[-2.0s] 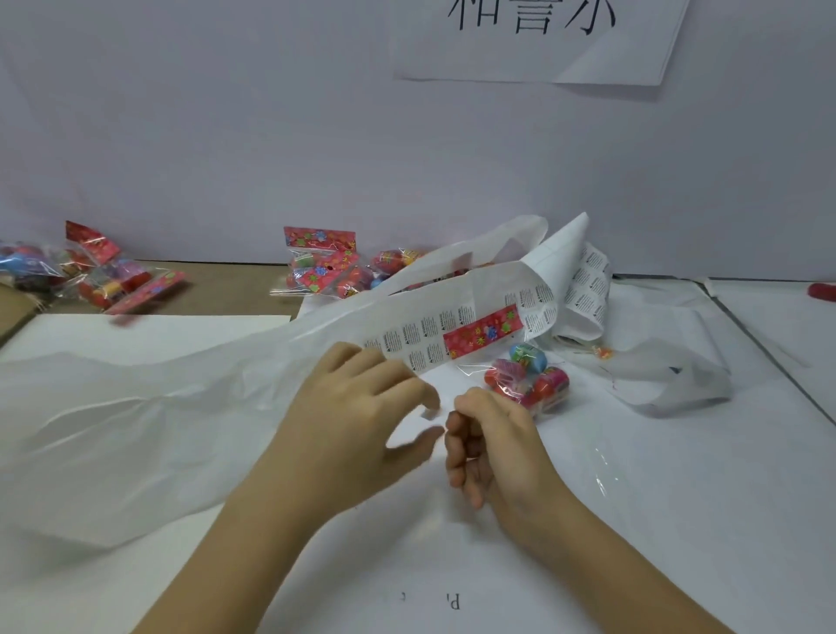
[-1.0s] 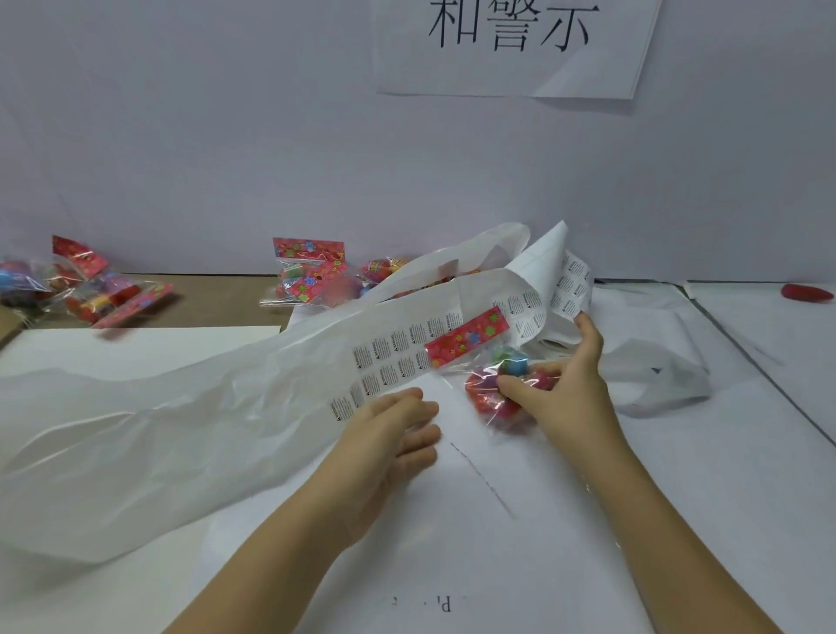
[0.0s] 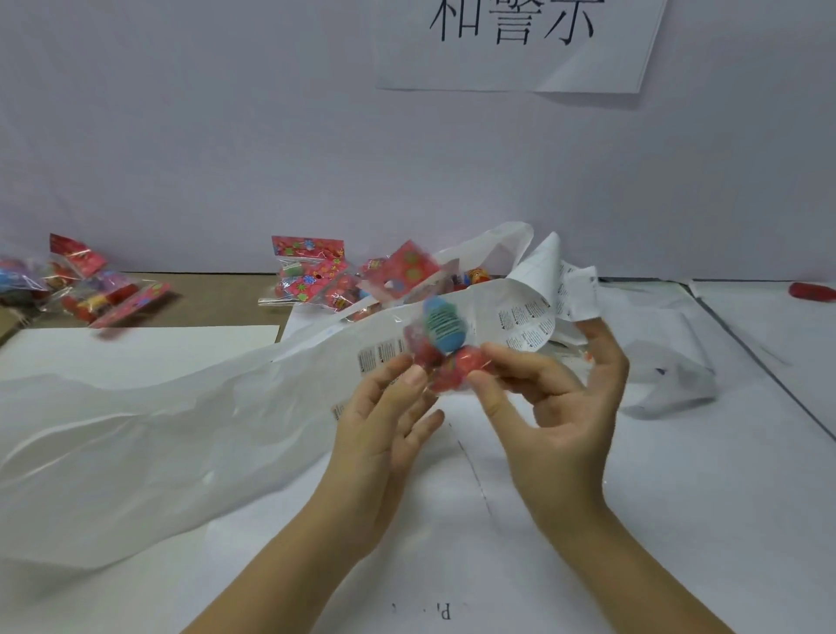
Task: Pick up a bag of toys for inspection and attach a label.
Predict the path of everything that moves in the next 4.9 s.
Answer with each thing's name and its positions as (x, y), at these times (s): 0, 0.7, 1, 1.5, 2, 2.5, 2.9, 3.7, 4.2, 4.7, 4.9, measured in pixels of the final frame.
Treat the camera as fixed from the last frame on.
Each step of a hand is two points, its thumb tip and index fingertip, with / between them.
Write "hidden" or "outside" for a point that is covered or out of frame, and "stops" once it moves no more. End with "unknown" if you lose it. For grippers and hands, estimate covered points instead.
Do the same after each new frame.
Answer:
bag of toy eggs with red header: (431, 324) (399, 341) (400, 345) (398, 344) (402, 347) (399, 348) (393, 345) (404, 349) (427, 360) (410, 348) (414, 351)
small white warning label: (583, 294) (519, 300) (524, 299) (475, 362) (457, 376) (454, 375) (454, 375) (455, 384) (455, 381) (456, 379) (462, 388)
left hand: (439, 367)/(419, 351) (431, 393)/(421, 352) (428, 390)/(420, 351) (435, 401)/(412, 346) (441, 405)/(419, 352) (441, 407)/(418, 354) (445, 404)/(409, 347) (449, 417)/(421, 356) (490, 436)/(447, 360) (441, 412)/(428, 355) (448, 419)/(431, 360)
right hand: (466, 380)/(562, 309) (457, 381)/(512, 309) (464, 374)/(519, 310) (481, 374)/(482, 382) (473, 382)/(464, 386) (457, 378)/(464, 393) (481, 360)/(470, 388) (458, 387)/(456, 385) (440, 388)/(471, 398) (484, 346)/(459, 377) (481, 362)/(466, 381)

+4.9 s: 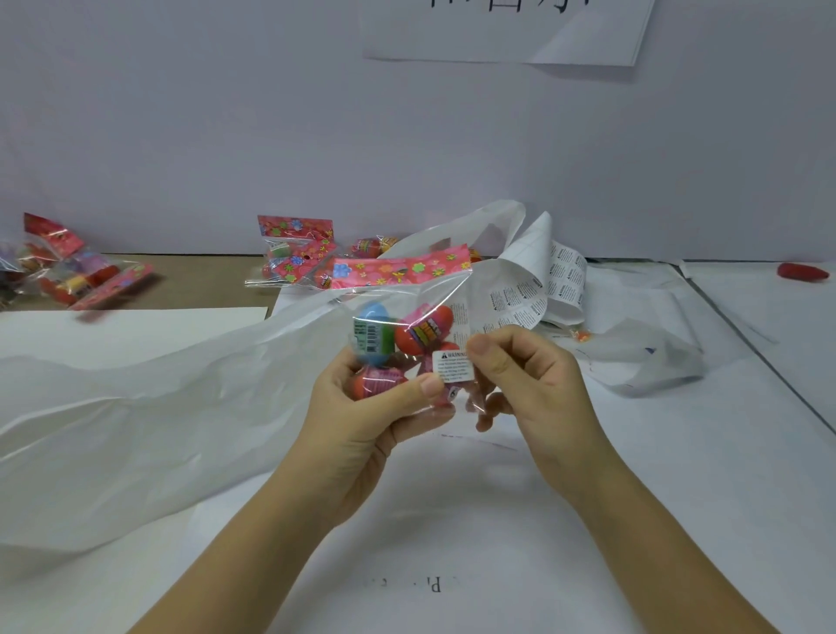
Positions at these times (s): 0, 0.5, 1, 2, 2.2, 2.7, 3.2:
bag of toy eggs with red header: (404, 329) (429, 338) (443, 343) (438, 346) (433, 349) (429, 342) (467, 310)
small white warning label: (452, 366) (472, 382) (488, 371) (478, 379) (469, 381) (468, 384) hidden
left hand: (438, 396)/(421, 339) (453, 408)/(433, 340) (388, 338)/(408, 335) (418, 354)/(423, 345) (425, 370)/(429, 351) (431, 377)/(422, 348) (446, 395)/(469, 335)
right hand: (471, 339)/(457, 359) (484, 334)/(484, 358) (490, 328)/(475, 344) (486, 336)/(478, 351) (479, 339)/(471, 353) (431, 393)/(444, 342) (444, 358)/(461, 325)

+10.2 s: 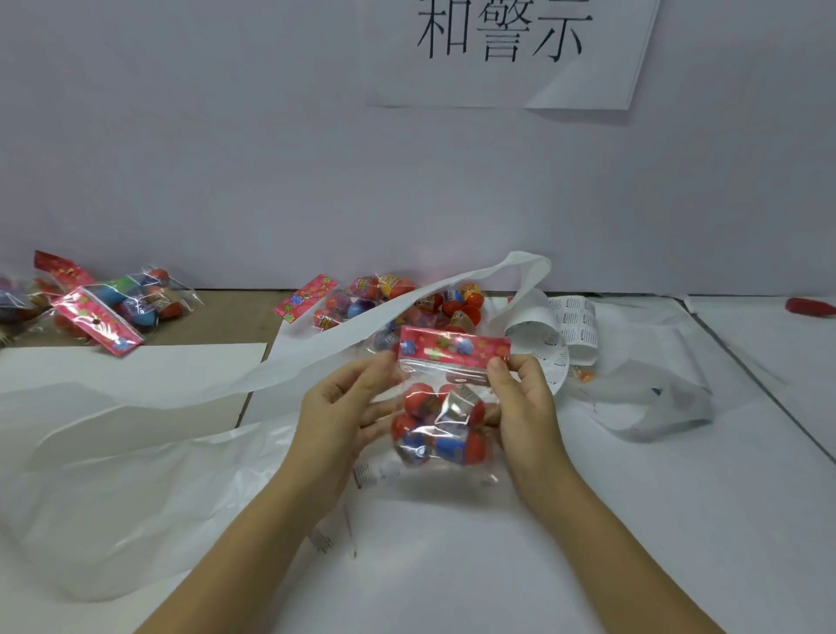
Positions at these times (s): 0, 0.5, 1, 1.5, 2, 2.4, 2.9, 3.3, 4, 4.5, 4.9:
bag of toy eggs with red header: (444, 408) (450, 424) (460, 393) (401, 346) (422, 346) (501, 386) (508, 394) stops
long white label backing strip: (274, 451) (274, 451) (274, 451) (274, 451) (274, 451) (330, 452) (338, 466) (357, 481) (362, 485) (362, 486) (367, 463)
left hand: (397, 367)/(400, 354) (450, 407)/(436, 375) (489, 465)/(443, 358) (383, 372)/(425, 366) (375, 359)/(405, 355) (380, 460)/(349, 392) (372, 408)/(367, 423) (399, 407)/(407, 434) (404, 408)/(412, 440) (401, 405)/(414, 430) (364, 419)/(366, 374)
right hand: (486, 359)/(479, 364) (454, 375)/(460, 384) (486, 347)/(459, 346) (449, 382)/(441, 369) (490, 368)/(483, 352) (552, 376)/(547, 362) (389, 428)/(404, 449) (398, 420)/(417, 449) (403, 415)/(429, 455) (414, 414)/(428, 448) (446, 401)/(437, 444)

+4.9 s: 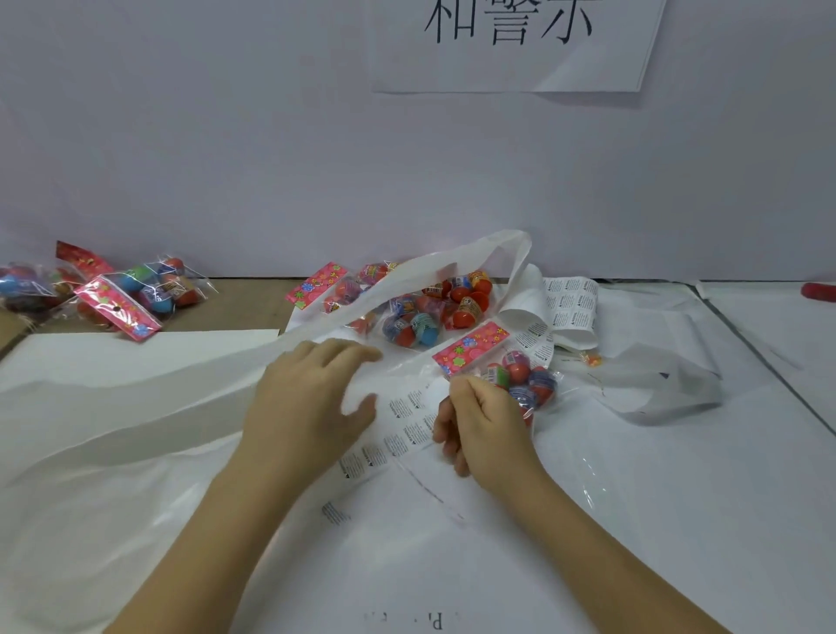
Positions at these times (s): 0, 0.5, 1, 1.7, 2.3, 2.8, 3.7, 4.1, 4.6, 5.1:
bag of toy eggs with red header: (507, 371) (507, 371) (507, 371) (507, 371) (488, 371) (387, 326) (379, 327) (368, 327) stops
small white warning label: hidden hidden (420, 362) (453, 354) (585, 296) (535, 282) (511, 293) (460, 346) (452, 358) (448, 357)
left hand: (374, 401)/(376, 357) (421, 399)/(411, 403) (404, 370)/(420, 383) (418, 377)/(425, 386) (453, 413)/(436, 381) (435, 380)/(429, 345) (426, 381)/(410, 336) (442, 384)/(387, 331) stops
right hand: (454, 383)/(445, 424) (451, 388)/(437, 426) (434, 386)/(426, 378) (453, 362)/(453, 358) (497, 366)/(570, 297) (441, 368)/(520, 290) (459, 357)/(500, 298) (445, 365)/(458, 363) (448, 364)/(448, 375) (444, 366)/(446, 373)

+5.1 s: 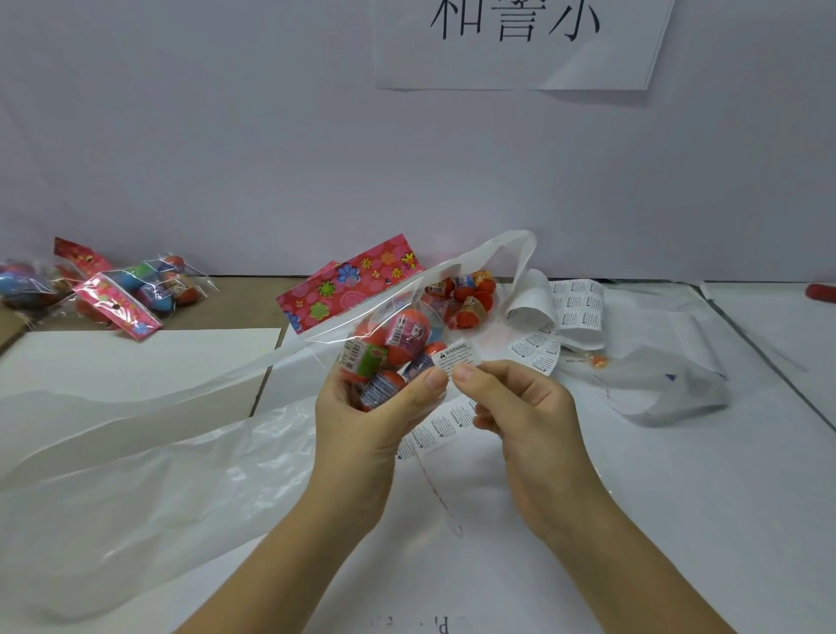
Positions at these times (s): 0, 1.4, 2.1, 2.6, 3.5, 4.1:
bag of toy eggs with red header: (376, 329) (382, 334) (391, 342) (366, 352) (388, 338) (387, 336)
small white warning label: (456, 358) (459, 372) (455, 379) (499, 348) (450, 376) (456, 382)
left hand: (444, 387)/(393, 331) (463, 394)/(405, 325) (431, 366)/(418, 337) (405, 361)/(389, 337) (445, 393)/(407, 340) (451, 394)/(404, 337)
right hand: (451, 367)/(454, 374) (471, 350)/(470, 356) (483, 362)/(480, 361) (517, 339)/(513, 343) (456, 363)/(451, 370) (464, 357)/(465, 380)

